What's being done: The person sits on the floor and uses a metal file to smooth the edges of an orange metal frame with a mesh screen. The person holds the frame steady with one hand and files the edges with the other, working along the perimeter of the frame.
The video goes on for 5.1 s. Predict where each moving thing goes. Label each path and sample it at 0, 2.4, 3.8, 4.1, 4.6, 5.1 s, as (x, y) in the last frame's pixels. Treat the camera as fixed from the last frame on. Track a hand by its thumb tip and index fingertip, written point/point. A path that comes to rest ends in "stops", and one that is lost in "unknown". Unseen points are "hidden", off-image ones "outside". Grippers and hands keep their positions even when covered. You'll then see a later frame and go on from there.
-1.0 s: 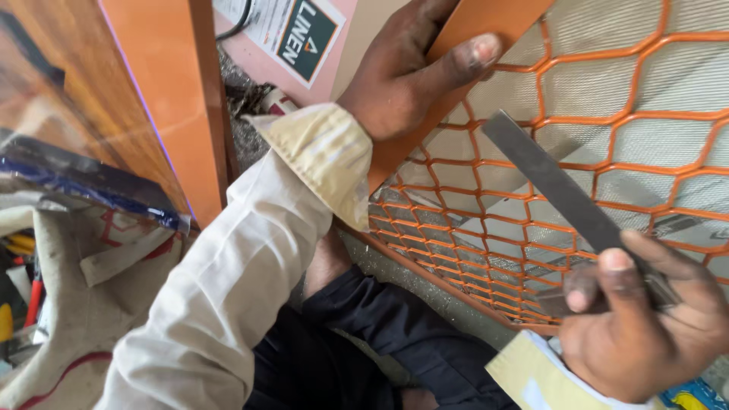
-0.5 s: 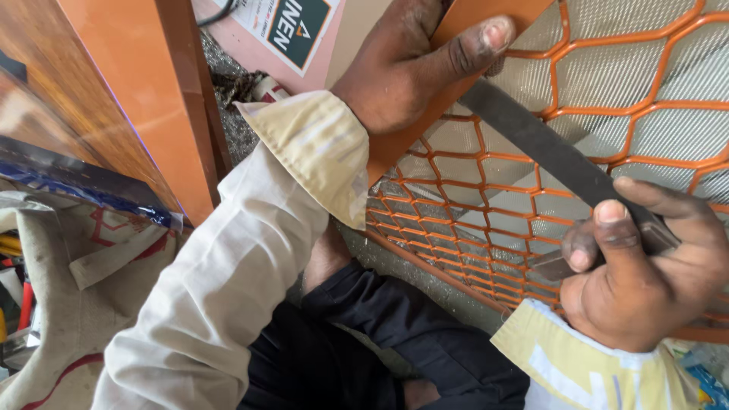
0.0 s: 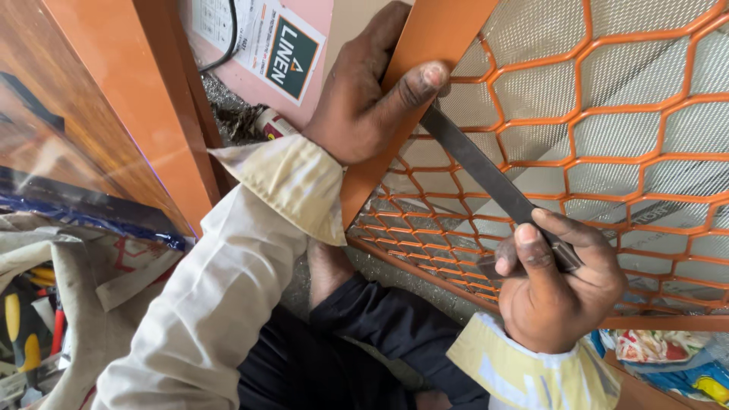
flat steel file-like tool (L-shaped try square): (507, 196) (467, 263) (541, 204) (530, 180) (525, 177) (497, 185)
orange metal frame with mesh screen: (564, 148) outside (597, 144) (566, 138) (557, 141) (543, 162)
left hand: (441, 74)/(438, 35) (484, 234)/(486, 225) (439, 71)/(436, 43) (429, 77)/(453, 36) (424, 84)/(451, 82) (427, 87)/(441, 101)
right hand: (529, 233)/(537, 228) (483, 266)/(484, 256) (590, 234)/(584, 218) (580, 198)/(573, 195) (582, 193)/(577, 191) (530, 220)/(538, 213)

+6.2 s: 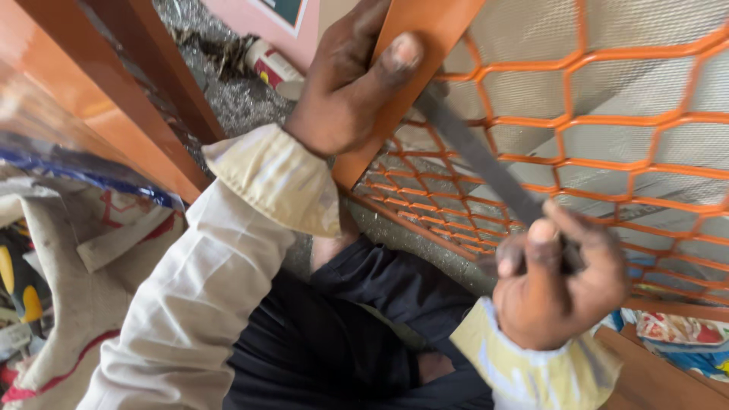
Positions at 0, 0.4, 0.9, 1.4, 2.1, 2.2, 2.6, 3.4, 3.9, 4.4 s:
flat steel file-like tool (L-shaped try square): (501, 182) (472, 201) (470, 193) (509, 187) (502, 185) (512, 190) (514, 170) (669, 86) (651, 71) (626, 131)
orange metal frame with mesh screen: (564, 142) (562, 143) (559, 150) (586, 142) (596, 139) (599, 133) (609, 128) (591, 142) (571, 135) (564, 149)
left hand: (412, 48)/(434, 18) outside outside/(461, 2) outside outside outside outside outside outside outside
right hand: (548, 226)/(550, 220) (478, 276)/(510, 251) (474, 252)/(459, 225) (520, 253)/(500, 264) (496, 246)/(472, 267) (505, 268)/(489, 290) (499, 241)/(483, 240) outside (703, 133)/(718, 131) (645, 229)/(636, 236)

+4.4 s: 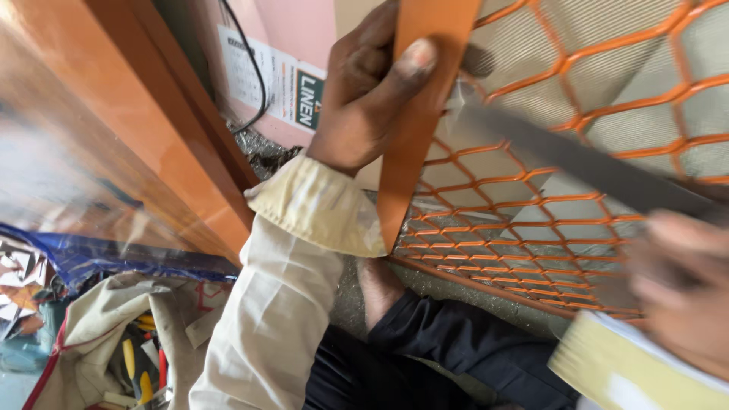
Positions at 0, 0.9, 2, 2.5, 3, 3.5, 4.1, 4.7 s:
flat steel file-like tool (L-shaped try square): (592, 169) (488, 262) (456, 297) (465, 287) (473, 286) (471, 282) (467, 266) (441, 287)
orange metal frame with mesh screen: (558, 188) (525, 206) (510, 201) (504, 199) (500, 185) (479, 195) (479, 208) (488, 213)
left hand: (422, 59)/(435, 33) (393, 221)/(400, 199) (397, 224)/(406, 198) (399, 219)/(414, 205) (397, 203)/(420, 193) (384, 200)/(416, 191) (394, 204)/(413, 181) (388, 217)/(399, 196)
right hand: (635, 241)/(631, 249) (531, 278)/(529, 275) (470, 341)/(477, 325) (479, 320)/(474, 308) (493, 326)/(489, 310) (489, 323)/(484, 298) (488, 295)/(481, 268) (454, 324)/(448, 305)

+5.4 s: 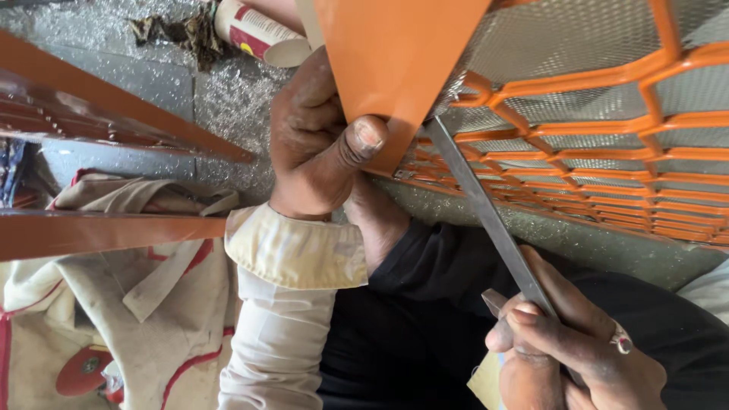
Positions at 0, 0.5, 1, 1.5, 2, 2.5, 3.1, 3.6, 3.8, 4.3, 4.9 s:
flat steel file-like tool (L-shaped try square): (501, 239) (547, 248) (591, 207) (636, 188) (649, 179) (602, 211) (524, 255) (573, 256) (600, 247) outside outside
orange metal frame with mesh screen: (558, 120) (567, 109) (572, 92) (574, 82) (577, 77) (609, 92) (618, 102) (603, 113) (615, 102) (667, 34) outside
left hand: (370, 137)/(381, 70) (390, 134)/(385, 58) (399, 130)/(383, 42) (405, 126)/(401, 31) (416, 119)/(409, 35) (412, 125)/(403, 35) (402, 129)/(397, 54) (399, 135)/(388, 62) (402, 133)/(394, 58) (410, 126)/(419, 54) (414, 125)/(429, 38)
right hand: (522, 334)/(525, 315) (615, 317)/(636, 292) (652, 276)/(665, 241) (692, 276)/(705, 236) (696, 278)/(709, 230) (663, 340)/(680, 267) (544, 345)/(552, 285) (634, 352)/(672, 274) (665, 347)/(695, 271) outside outside

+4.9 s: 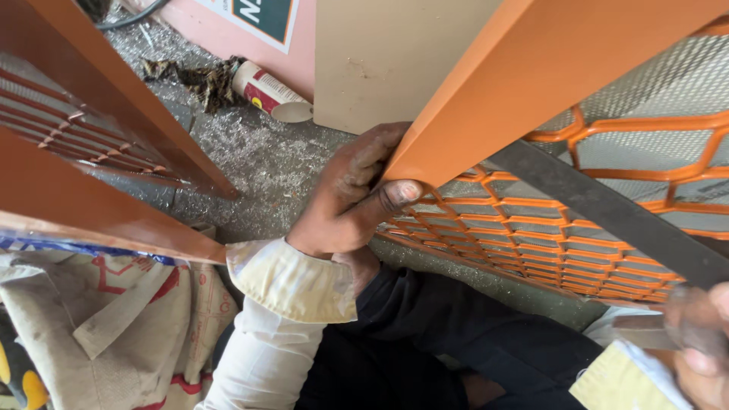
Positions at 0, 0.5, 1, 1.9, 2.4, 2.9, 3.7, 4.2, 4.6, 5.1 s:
flat steel file-like tool (L-shaped try square): (638, 225) (614, 283) (493, 303) (507, 254) (475, 267) (486, 266) (490, 276) (500, 270) (473, 272) (535, 269)
orange metal frame with mesh screen: (592, 154) (580, 169) (535, 189) (515, 192) (500, 208) (496, 213) (493, 215) (487, 213) (502, 221) (476, 223)
left hand: (415, 190)/(426, 135) (406, 189)/(409, 141) (397, 201)/(416, 164) (428, 196)/(466, 152) (397, 206)/(437, 170) (402, 213)/(432, 166) (428, 206)/(439, 166) (419, 207)/(440, 172) (416, 204)/(433, 163) (418, 206)/(438, 162)
right hand: (659, 307)/(667, 273) (627, 343)/(642, 324) (527, 354)/(551, 325) (543, 276)/(550, 273) (509, 273)/(520, 266) (537, 303)/(544, 292) (528, 301)/(532, 296) (533, 294)/(538, 287) (492, 308)/(489, 293) (558, 320)/(564, 317)

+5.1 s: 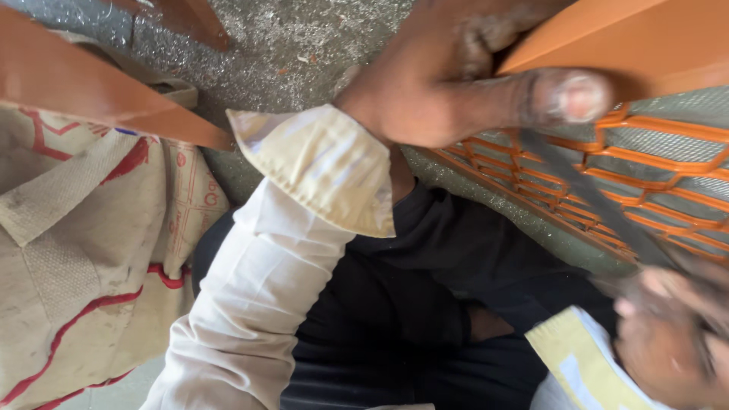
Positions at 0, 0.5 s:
flat steel file-like tool (L-shaped try square): (615, 219) (565, 206)
orange metal frame with mesh screen: (644, 148) (660, 156)
left hand: (544, 98)/(600, 21) (555, 79)/(578, 44)
right hand: (623, 283)/(637, 284) (608, 256)/(613, 267)

